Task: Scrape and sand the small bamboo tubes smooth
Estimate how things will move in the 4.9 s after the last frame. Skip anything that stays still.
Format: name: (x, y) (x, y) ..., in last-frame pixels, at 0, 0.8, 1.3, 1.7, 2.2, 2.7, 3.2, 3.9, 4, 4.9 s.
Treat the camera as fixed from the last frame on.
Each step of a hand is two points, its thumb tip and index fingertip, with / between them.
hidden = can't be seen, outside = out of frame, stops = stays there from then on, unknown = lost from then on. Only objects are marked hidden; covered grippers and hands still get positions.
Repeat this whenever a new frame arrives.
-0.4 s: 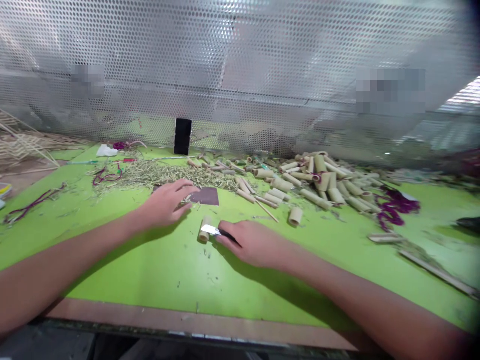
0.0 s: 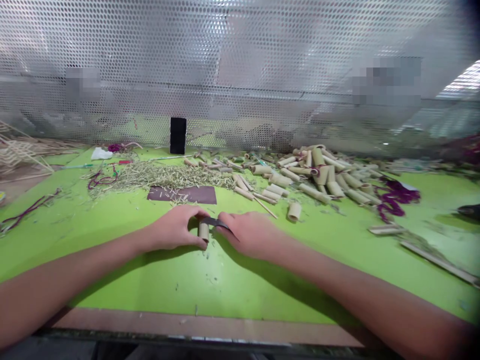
left hand: (208, 244)/(209, 220) (210, 243)/(214, 215) (208, 243)/(212, 222) (208, 245)/(214, 227) (211, 227)/(204, 229) (200, 228)/(207, 204) (209, 247)/(211, 216) (210, 246)/(212, 229) (210, 246)/(212, 232) (210, 253)/(215, 223)
right hand: (218, 226)/(225, 229) (216, 222)/(222, 224) (216, 227)/(222, 229) (217, 233)/(223, 236) (217, 233)/(224, 237) (217, 234)/(222, 236) (213, 223)/(218, 224) (218, 235)/(225, 237) (219, 236)/(226, 239) (217, 230)/(222, 230)

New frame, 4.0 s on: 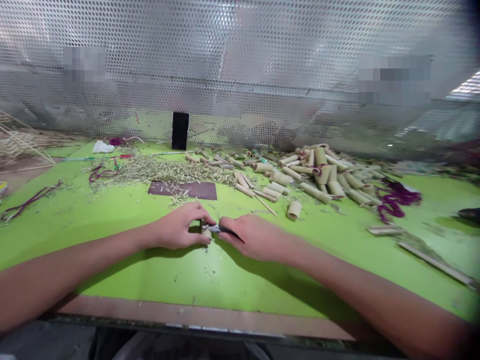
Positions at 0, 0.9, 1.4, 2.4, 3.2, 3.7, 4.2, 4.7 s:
red and black utility knife: (227, 231) (224, 227) (223, 226) (223, 228) (222, 227) (222, 227) (217, 218) (216, 220)
left hand: (209, 241)/(212, 227) (210, 248)/(215, 219) (206, 238)/(184, 237) (202, 228)/(195, 220) (205, 233)/(194, 234) (204, 234)/(209, 214) (204, 238)/(212, 210) (206, 237)/(213, 211)
right hand: (219, 232)/(225, 235) (217, 225)/(221, 226) (215, 226)/(221, 229) (214, 226)/(220, 228) (214, 227)/(220, 228) (214, 226)/(219, 228) (214, 217)/(219, 220) (212, 218)/(217, 220)

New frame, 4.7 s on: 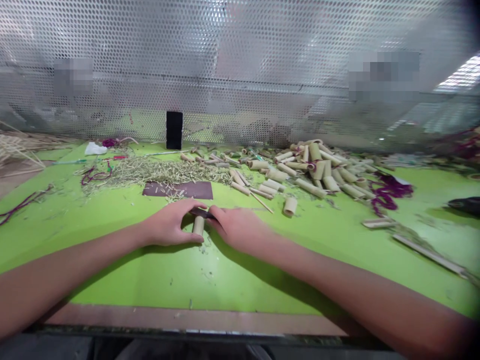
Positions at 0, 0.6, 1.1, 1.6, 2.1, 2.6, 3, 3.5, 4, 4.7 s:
short bamboo tube: (198, 227) (197, 227) (198, 230) (199, 231) (197, 234) (199, 236) (198, 233) (190, 217) (189, 197) (164, 190)
red and black utility knife: (214, 219) (215, 218) (221, 223) (217, 224) (221, 227) (223, 229) (221, 227) (225, 214) stops
left hand: (203, 237)/(209, 210) (201, 240)/(206, 215) (202, 243)/(209, 215) (203, 243)/(207, 219) (203, 230)/(206, 221) (204, 223)/(203, 226) (176, 186)/(182, 175) (193, 230)/(196, 206) (191, 199)/(196, 195) (174, 170)/(173, 190)
right hand: (209, 218)/(214, 219) (208, 221)/(214, 222) (212, 225)/(217, 228) (209, 224)/(214, 226) (211, 228)/(217, 232) (215, 230)/(220, 234) (214, 228)/(219, 232) (217, 212)/(220, 217) stops

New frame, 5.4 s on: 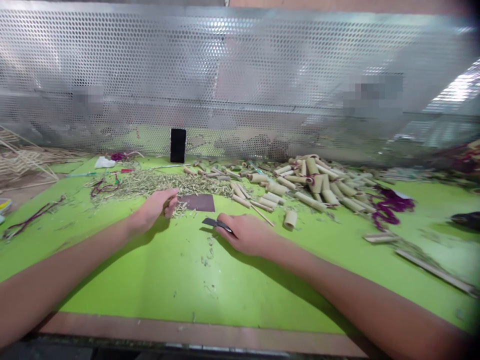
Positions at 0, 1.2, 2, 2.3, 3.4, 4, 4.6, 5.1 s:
short bamboo tube: (168, 204) (177, 220) (188, 219) (212, 225) (212, 232) (211, 232) (232, 210) (238, 194)
red and black utility knife: (224, 227) (232, 216) (258, 225) stops
left hand: (181, 188)/(167, 208) (189, 202)/(191, 205) (188, 205)/(193, 211) (204, 215)/(208, 220) (202, 228)/(201, 231) (190, 220)/(196, 223) (199, 232)/(204, 226) (190, 217)/(188, 202)
right hand: (217, 226)/(222, 229) (228, 215)/(234, 219) (211, 228)/(211, 228) (208, 233)/(205, 219) (211, 236)/(210, 232) (213, 235)/(209, 229) (231, 200)/(227, 210) (233, 194)/(234, 203)

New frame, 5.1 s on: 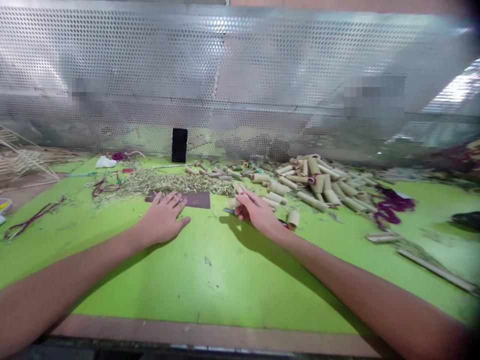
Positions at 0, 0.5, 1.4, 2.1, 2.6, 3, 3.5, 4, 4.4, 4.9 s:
short bamboo tube: (240, 194) (240, 198) (226, 217) (223, 195) (220, 174) (213, 186) (240, 239) (232, 186) (282, 209) (253, 226)
sandpaper sheet: (182, 199) (179, 199) (176, 218) (182, 200) (175, 158) (172, 182) (195, 259) (192, 188) (231, 264) (234, 253)
left hand: (192, 217)/(189, 202) (205, 228)/(204, 209) (204, 239)/(200, 218) (181, 198)/(180, 203) (174, 131)/(168, 133) (156, 154)/(150, 156) (153, 251)/(133, 249) (157, 188)/(150, 191) (173, 232)/(175, 243) (219, 244)/(212, 227)
right hand: (235, 194)/(235, 203) (233, 208)/(230, 207) (228, 218)/(218, 219) (228, 218)/(218, 220) (200, 181)/(200, 171) (199, 192)/(201, 195) (229, 250)/(229, 247) (225, 190)/(223, 190) (258, 209)/(259, 215) (220, 233)/(222, 233)

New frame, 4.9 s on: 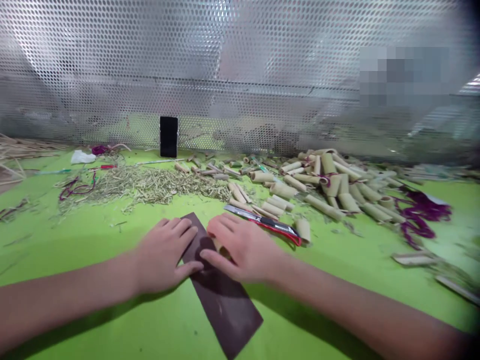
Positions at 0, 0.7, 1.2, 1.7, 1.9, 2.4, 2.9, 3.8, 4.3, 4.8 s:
short bamboo tube: (245, 244) (201, 267) (201, 271) (203, 286) (207, 249) (209, 238) (206, 250) (211, 241) (207, 244) (215, 232)
sandpaper sheet: (217, 285) (189, 263) (195, 256) (192, 272) (193, 275) (193, 279) (192, 283) (190, 283) (189, 282) (195, 284)
left hand: (203, 261)/(198, 237) (186, 284)/(199, 231) (189, 280)/(203, 228) (190, 282)/(202, 228) (193, 281)/(205, 226) unknown
right hand: (202, 253)/(208, 248) (206, 273)/(200, 267) (207, 280)/(197, 270) (205, 285)/(196, 265) (206, 273)/(196, 257) (203, 271)/(194, 254) (203, 276)/(194, 262) (204, 268)/(200, 258) (205, 265)/(196, 248) (214, 224)/(215, 222)

